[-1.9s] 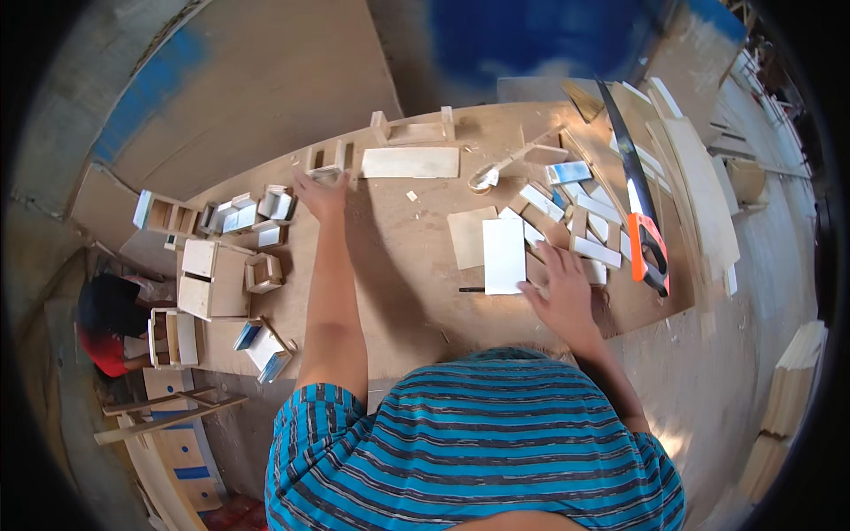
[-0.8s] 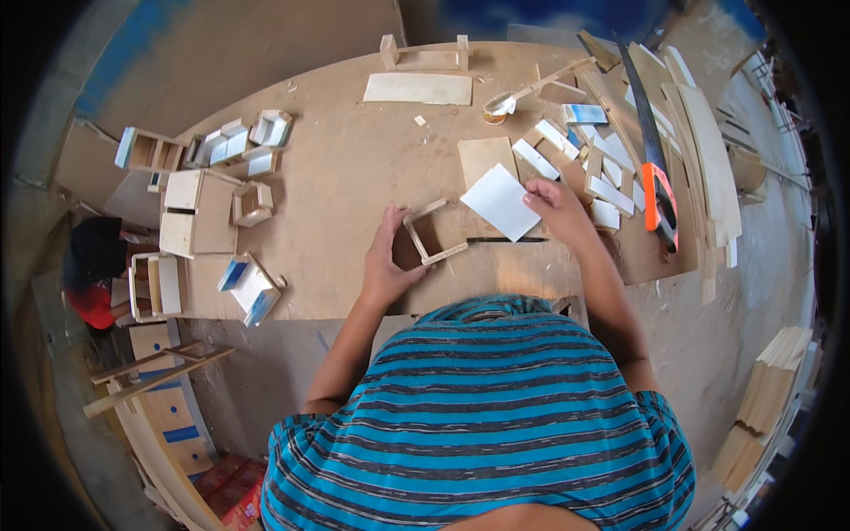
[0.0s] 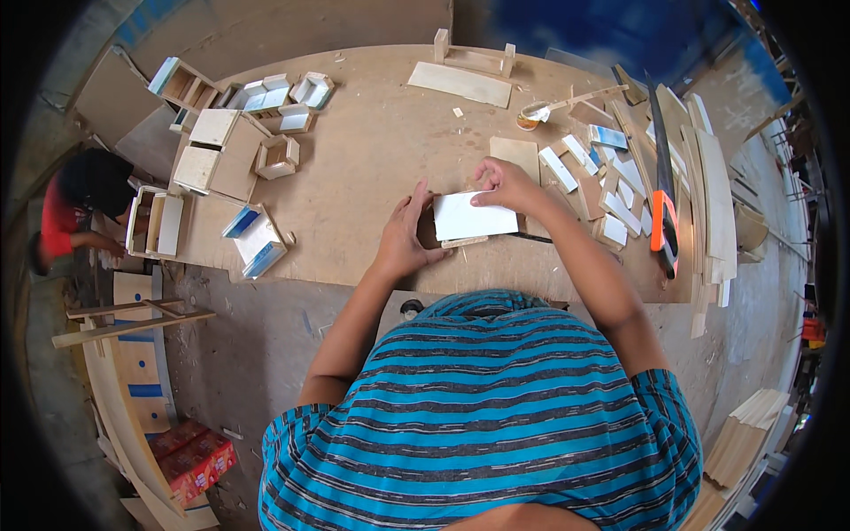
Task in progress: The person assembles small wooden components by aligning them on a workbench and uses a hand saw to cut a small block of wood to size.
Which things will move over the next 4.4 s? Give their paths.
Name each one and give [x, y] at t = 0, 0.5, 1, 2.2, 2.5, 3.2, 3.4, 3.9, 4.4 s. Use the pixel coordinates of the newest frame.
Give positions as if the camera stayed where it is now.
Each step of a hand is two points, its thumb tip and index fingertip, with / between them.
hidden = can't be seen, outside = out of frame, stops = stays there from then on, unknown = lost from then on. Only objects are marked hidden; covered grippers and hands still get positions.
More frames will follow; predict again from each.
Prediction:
small wooden frame with legs: [458, 240] [456, 226] [440, 226] [439, 227] [439, 227] [441, 226] [440, 225] hidden hidden
pale rectangular plywood panel: [474, 215] [478, 195] [462, 204] [456, 207] [461, 208] [469, 230] stops
left hand: [445, 252]/[423, 178] [443, 252]/[427, 181] [448, 252]/[424, 181] [445, 253]/[440, 195] [445, 252]/[434, 189] [442, 251]/[427, 182] [445, 251]/[427, 182] [442, 250]/[439, 192] [441, 250]/[441, 197]
right hand: [474, 204]/[479, 182] [493, 186]/[486, 177] [480, 210]/[482, 201] [474, 215]/[476, 206] [480, 213]/[481, 205] [490, 235]/[489, 226] [488, 233]/[486, 218] [485, 234]/[485, 220] [485, 233]/[482, 209]

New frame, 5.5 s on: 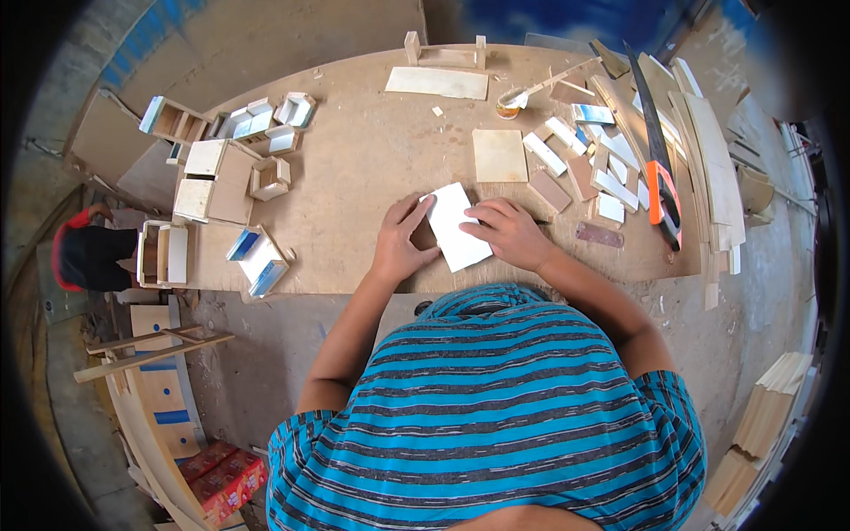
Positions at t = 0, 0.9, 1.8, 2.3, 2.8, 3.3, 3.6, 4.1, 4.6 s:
small wooden frame with legs: hidden [476, 210] [437, 235] [438, 231] [441, 232] stops
pale rectangular plywood panel: [457, 227] [443, 205] [441, 219] [441, 220] [443, 223] stops
left hand: [436, 248]/[431, 197] [424, 207]/[421, 192] [414, 271]/[402, 207] [411, 262]/[417, 196] [416, 262]/[424, 198] [418, 259]/[425, 195] [421, 261]/[428, 199] stops
right hand: [492, 234]/[466, 226] [465, 223]/[457, 193] [451, 220]/[457, 209] [477, 231]/[473, 199] [477, 231]/[464, 208] [473, 223]/[461, 207] [473, 220]/[458, 208] [484, 235]/[478, 226] [479, 238]/[473, 232]

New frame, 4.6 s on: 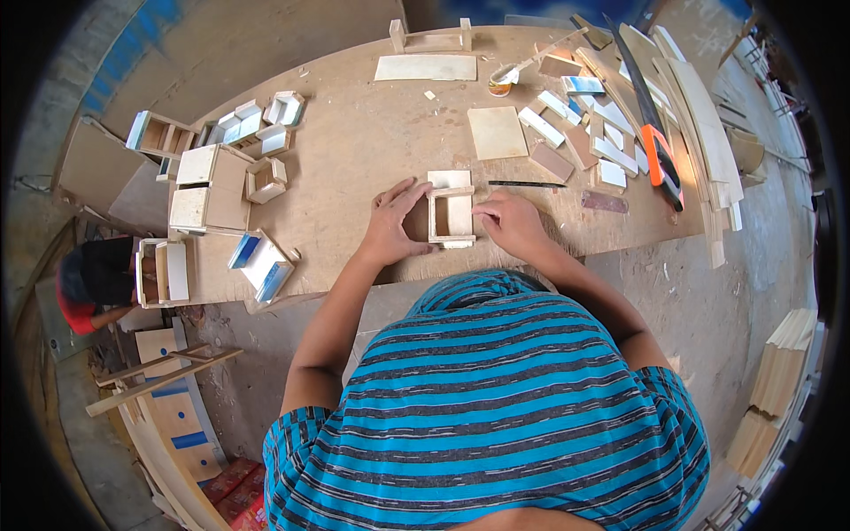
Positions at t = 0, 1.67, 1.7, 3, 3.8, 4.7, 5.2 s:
right hand: [485, 217]/[477, 212] [477, 208]/[473, 197] [477, 208]/[473, 197] [470, 236]/[469, 193] [481, 229]/[472, 189] [497, 223]/[476, 185] [495, 222]/[476, 185]

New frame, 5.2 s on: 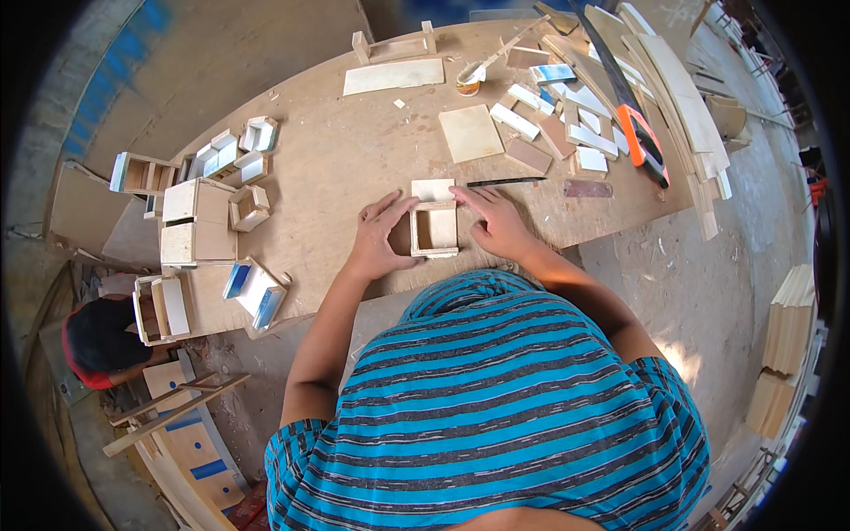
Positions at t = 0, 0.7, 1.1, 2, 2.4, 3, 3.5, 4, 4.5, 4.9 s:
small wooden frame with legs: [433, 227] [434, 227] [434, 227] [431, 225] [364, 168] [406, 180] [433, 201] stops
left hand: [416, 260]/[414, 200] [417, 261]/[415, 201] [418, 260]/[415, 201] [414, 256]/[410, 199] [367, 197]/[334, 159] [402, 216]/[382, 161] [417, 229]/[416, 175] unknown
right hand: [480, 222]/[456, 188] [479, 223]/[456, 187] [462, 239]/[453, 189] [467, 233]/[456, 186] [476, 222]/[464, 180] [485, 210]/[478, 170] [484, 209]/[475, 171] [482, 210]/[473, 171] [480, 210]/[470, 173] [475, 205]/[465, 170]

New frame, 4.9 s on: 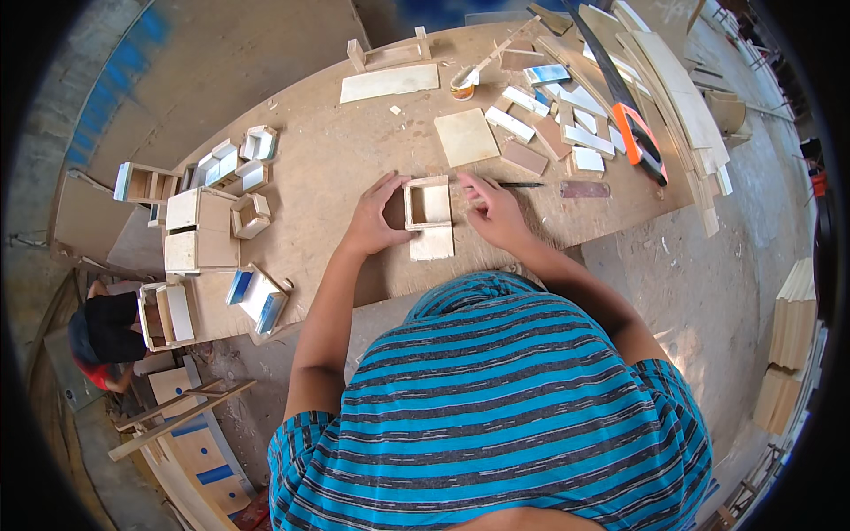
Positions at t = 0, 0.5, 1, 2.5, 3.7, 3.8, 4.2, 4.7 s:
pale rectangular plywood panel: [430, 230] [435, 223] [438, 213] [451, 207] stops
black pen: [515, 185] [515, 185] [515, 185] [515, 185] [515, 185] [515, 185] [515, 185] [498, 181]
left hand: [412, 234]/[408, 180] [420, 234]/[402, 184] [421, 240]/[380, 185] [396, 228]/[386, 192] [402, 231]/[400, 219] [401, 232]/[400, 220] [426, 222]/[401, 183] [429, 218]/[418, 180]
right hand: [472, 209]/[462, 175] [467, 245]/[471, 206] [474, 224]/[475, 206] [465, 232]/[473, 189] [463, 231]/[473, 188] [463, 230]/[473, 188] [463, 232]/[473, 190] [515, 192]/[513, 176]

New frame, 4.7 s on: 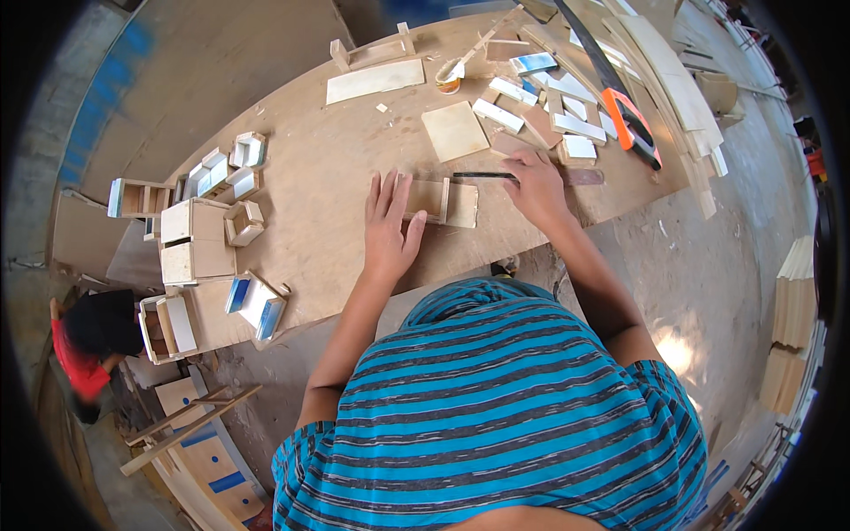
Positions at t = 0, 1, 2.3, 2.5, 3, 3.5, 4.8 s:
small wooden frame with legs: [425, 199] [426, 199] [426, 200] [426, 200] [372, 194] [355, 187] [354, 187]
black pen: [486, 175] [483, 182] [507, 184] [513, 158] stops
left hand: [422, 214]/[408, 177] [425, 238]/[435, 208] [434, 238]/[414, 193] [445, 229]/[407, 179] [389, 211]/[333, 188] [374, 205]/[317, 179] [376, 204]/[309, 184]
right hand: [507, 184]/[505, 167] [472, 189]/[472, 182] [494, 177]/[509, 189] [498, 148]/[516, 160] stops

